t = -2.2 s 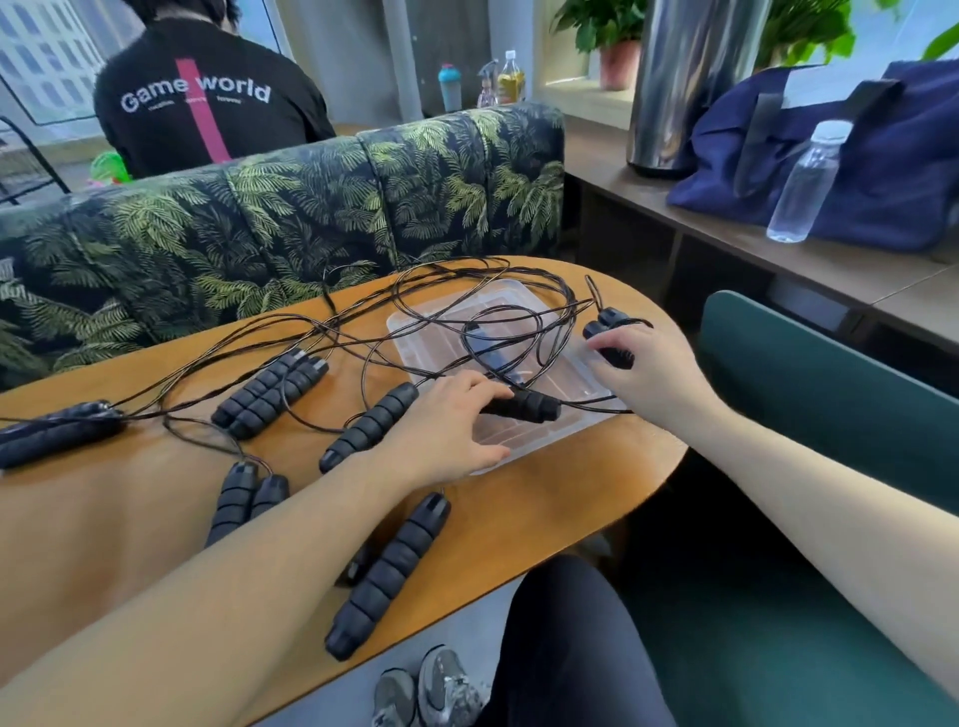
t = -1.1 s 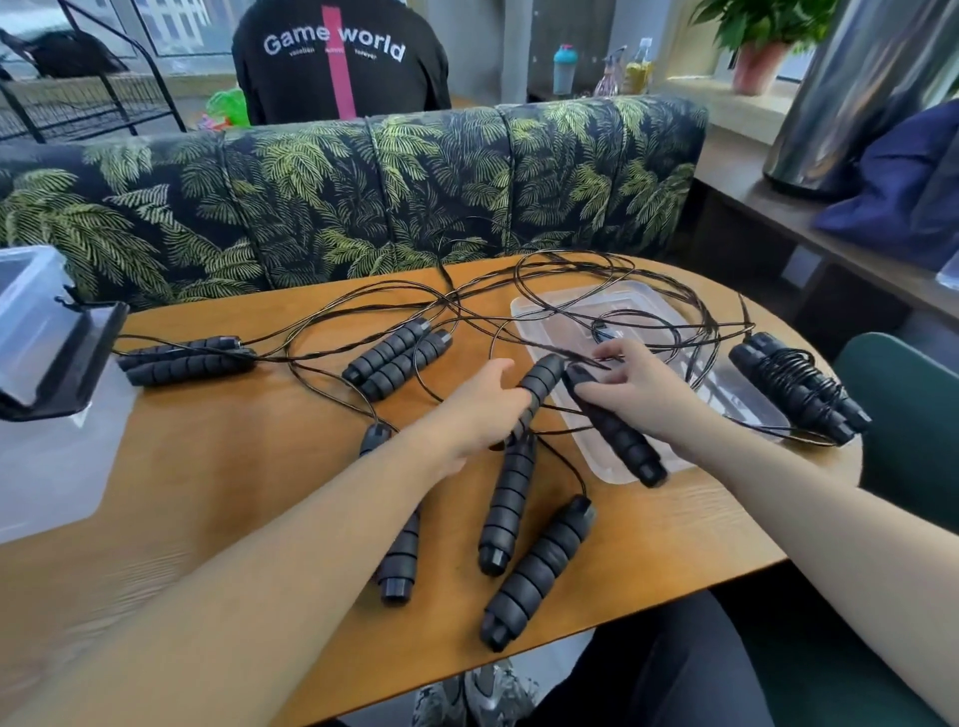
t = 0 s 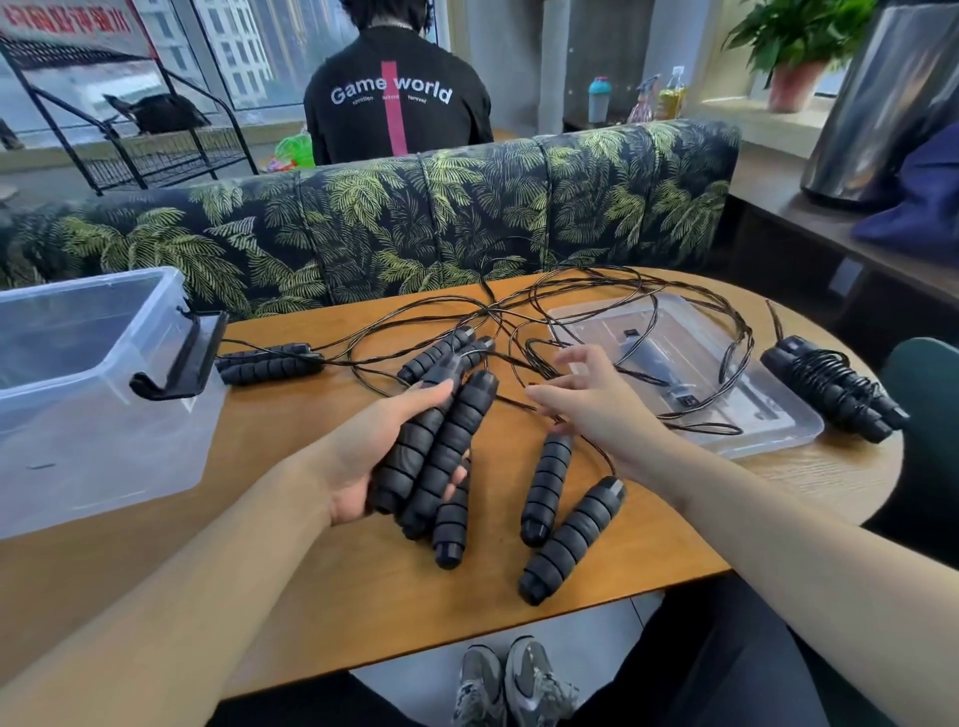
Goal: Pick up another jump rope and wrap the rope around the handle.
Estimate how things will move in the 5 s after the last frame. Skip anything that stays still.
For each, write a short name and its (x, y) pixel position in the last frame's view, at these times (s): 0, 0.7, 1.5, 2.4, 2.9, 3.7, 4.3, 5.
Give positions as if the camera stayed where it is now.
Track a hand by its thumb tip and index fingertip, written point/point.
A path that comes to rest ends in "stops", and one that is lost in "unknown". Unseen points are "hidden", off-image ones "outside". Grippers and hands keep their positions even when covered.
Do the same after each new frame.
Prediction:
black jump rope with foam handles: (432, 447) (326, 462) (386, 405) (304, 408) (433, 395) (348, 431) (282, 465) (413, 399)
left hand: (463, 392)/(470, 425) (364, 486)/(375, 399) (419, 387)/(430, 376) (344, 406)/(338, 405) (468, 421)/(463, 388) (384, 452)/(375, 440) (301, 489)/(316, 475) (446, 412)/(440, 372)
right hand: (524, 388)/(546, 361) (550, 400)/(546, 367) (494, 356)/(509, 377) (537, 399)/(547, 399) (466, 382)/(458, 382) (513, 387)/(509, 327) (487, 407)/(478, 367) (472, 356)/(503, 368)

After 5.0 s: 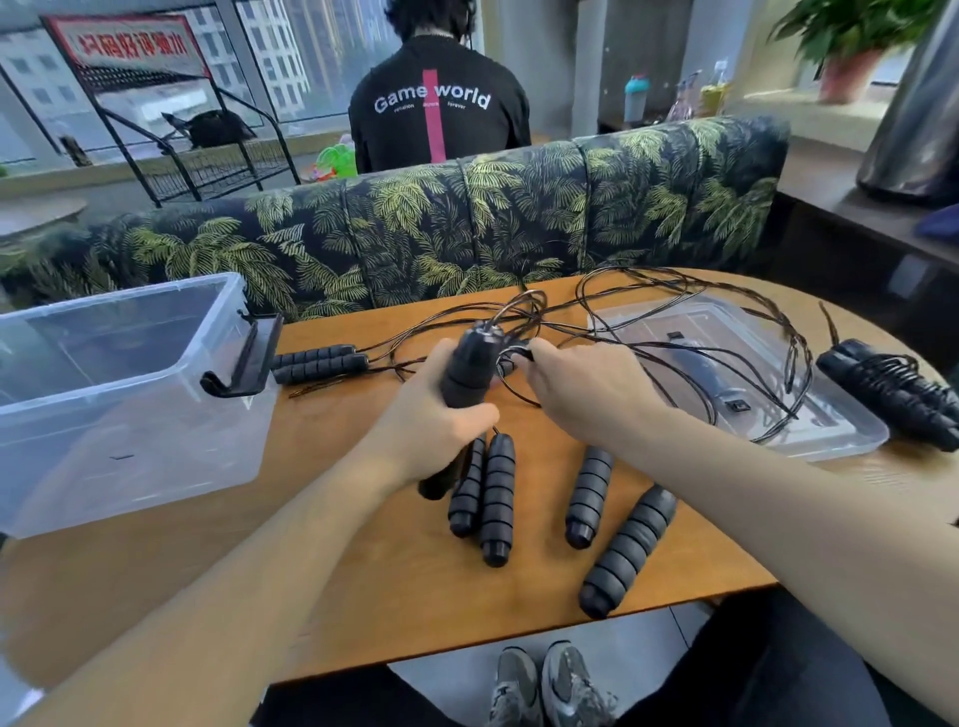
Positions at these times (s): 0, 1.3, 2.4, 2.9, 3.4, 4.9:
black jump rope with foam handles: (463, 399) (466, 368) (387, 388) (374, 402) (304, 406) (337, 454)
left hand: (497, 412)/(489, 372) (485, 395)/(503, 294) (422, 405)/(418, 371) (396, 402)/(441, 382) (336, 396)/(341, 371) (379, 470)/(378, 423)
right hand: (520, 358)/(550, 369) (508, 341)/(503, 347) (485, 339)/(509, 359) (441, 372)/(468, 385) (515, 381)/(508, 383) (411, 357)/(436, 368)

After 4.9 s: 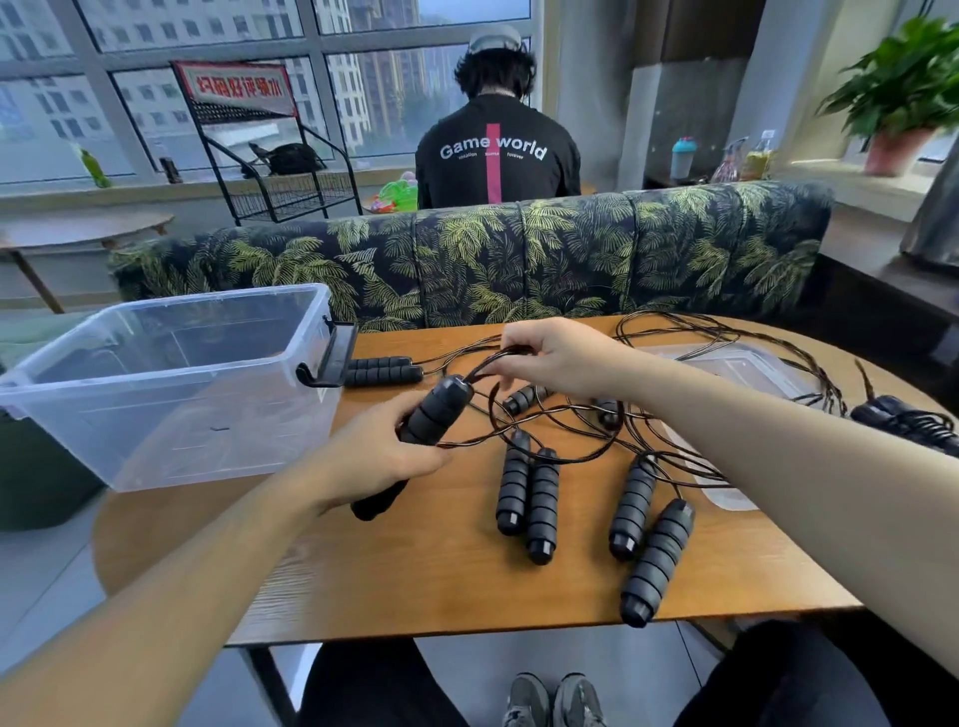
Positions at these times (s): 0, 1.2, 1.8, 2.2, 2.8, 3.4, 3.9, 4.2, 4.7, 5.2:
black jump rope with foam handles: (417, 439) (425, 368) (401, 345) (433, 344) (504, 433) (460, 436) (432, 402) (444, 401) (436, 413) (460, 479)
left hand: (452, 456)/(451, 418) (448, 373)/(451, 370) (430, 362)/(434, 363) (437, 371)/(457, 382) (477, 455)/(487, 439) (458, 442)/(462, 436) (429, 431)/(441, 421) (439, 436)/(444, 409) (424, 412)/(445, 433) (449, 470)/(428, 459)
right hand: (485, 364)/(504, 377) (461, 382)/(469, 378) (459, 393)/(482, 407) (506, 379)/(536, 395) (508, 392)/(539, 391) (456, 381)/(450, 404) (465, 428)/(466, 457) (472, 448)/(476, 478) (495, 463)/(504, 483) (463, 442)/(487, 439)

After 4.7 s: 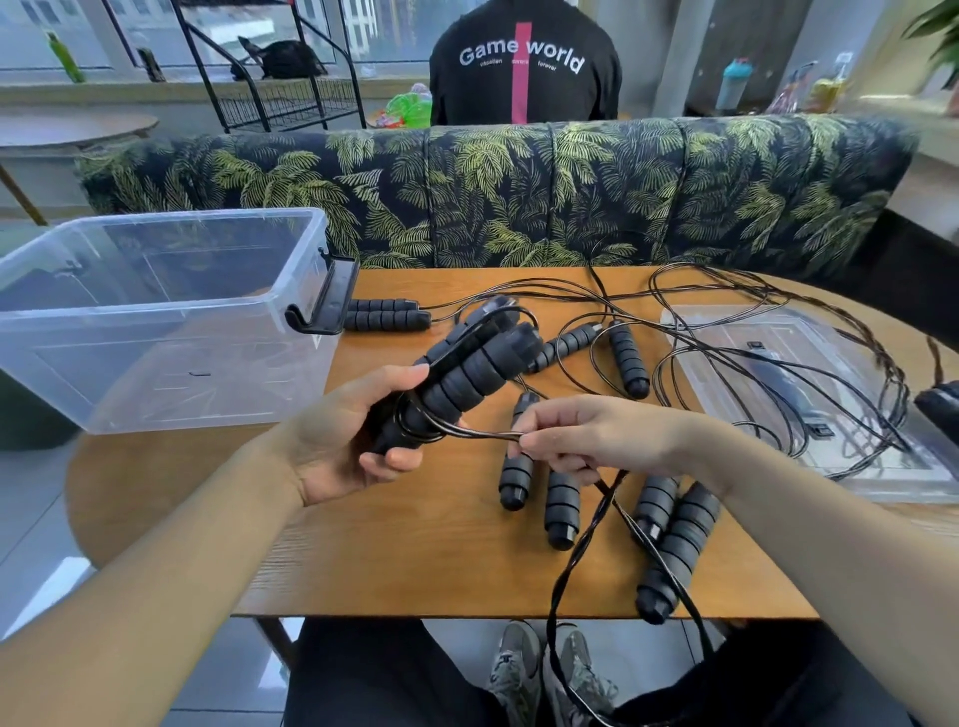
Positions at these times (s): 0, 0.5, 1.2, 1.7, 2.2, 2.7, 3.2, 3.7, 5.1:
black jump rope with foam handles: (453, 378) (476, 457) (415, 453) (394, 376) (387, 365) (395, 391) (444, 483) (399, 431) (395, 381)
left hand: (440, 381)/(462, 403) (468, 452)/(441, 431) (438, 464)/(428, 428) (400, 374)/(380, 369) (371, 344)/(403, 368) (368, 375)/(417, 392) (456, 468)/(457, 433) (416, 406)/(399, 397) (380, 358)/(424, 376)
right hand: (518, 439)/(526, 461) (482, 412)/(508, 410) (451, 387)/(450, 410) (448, 392)/(440, 426) (440, 413)/(477, 456) (455, 400)/(491, 428) (452, 426)/(477, 413) (436, 380)/(428, 408) (478, 423)/(486, 457)

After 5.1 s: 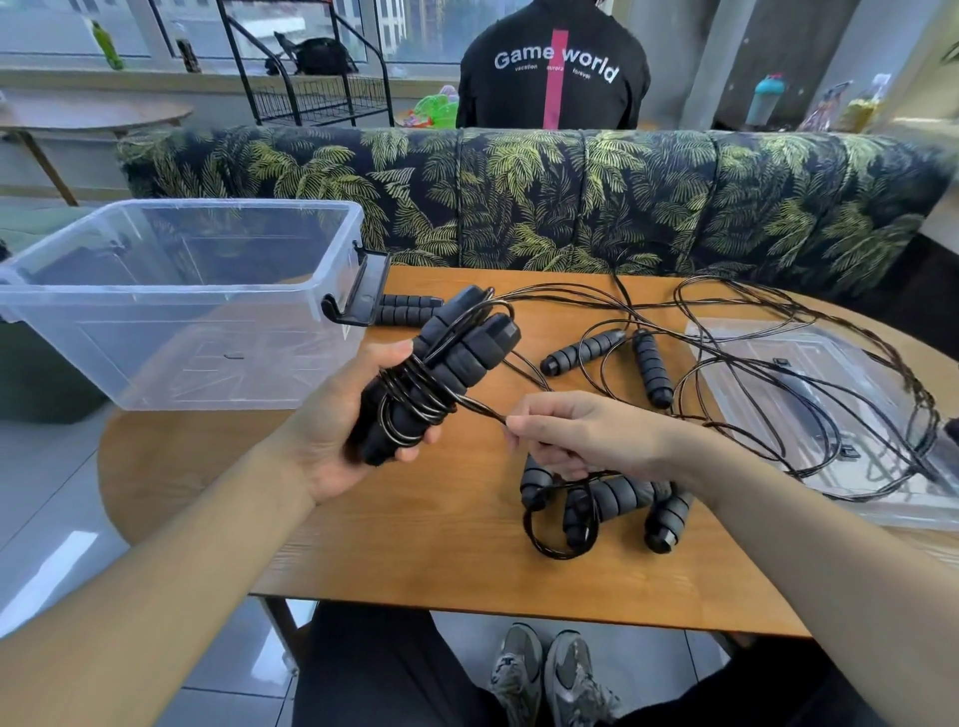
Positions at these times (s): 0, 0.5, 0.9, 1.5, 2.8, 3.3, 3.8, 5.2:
black jump rope with foam handles: (432, 375) (418, 386) (432, 434) (439, 444) (415, 392) (394, 393) (423, 462) (407, 388)
left hand: (420, 351)/(461, 371) (417, 355)/(444, 390) (446, 405)/(446, 422) (473, 420)/(482, 404) (418, 347)/(447, 373) (396, 348)/(437, 391) (452, 448)/(438, 426) (404, 328)/(417, 360)
right hand: (509, 421)/(515, 455) (498, 412)/(508, 443) (491, 408)/(506, 412) (471, 389)/(478, 388) (479, 394)/(486, 368) (482, 399)/(494, 421) (480, 418)/(500, 407) (492, 405)/(477, 407)

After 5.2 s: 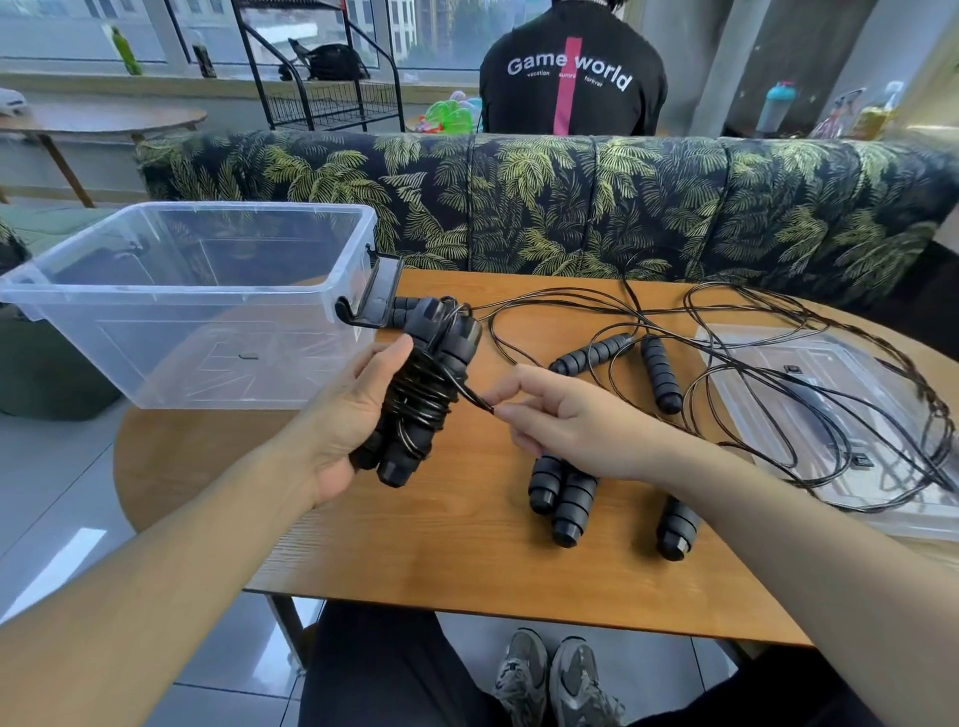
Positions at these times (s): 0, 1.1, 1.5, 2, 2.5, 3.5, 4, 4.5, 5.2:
black jump rope with foam handles: (420, 390) (459, 478) (461, 480) (433, 437) (445, 458) (509, 393) (535, 428) (500, 447) (508, 446)
left hand: (418, 330)/(430, 362) (495, 444)/(519, 441) (513, 465)/(517, 394) (456, 389)/(470, 390) (480, 401)/(477, 426) (544, 402)/(524, 356) (574, 440)/(564, 396) (528, 417)/(529, 405) (531, 400)/(528, 414)
right hand: (504, 407)/(489, 410) (538, 410)/(544, 419) (501, 413)/(507, 409) (507, 416)/(467, 378) (534, 445)/(509, 441) (581, 377)/(566, 437) (569, 404)/(548, 410) (576, 380)/(559, 363) (604, 394)/(608, 360)

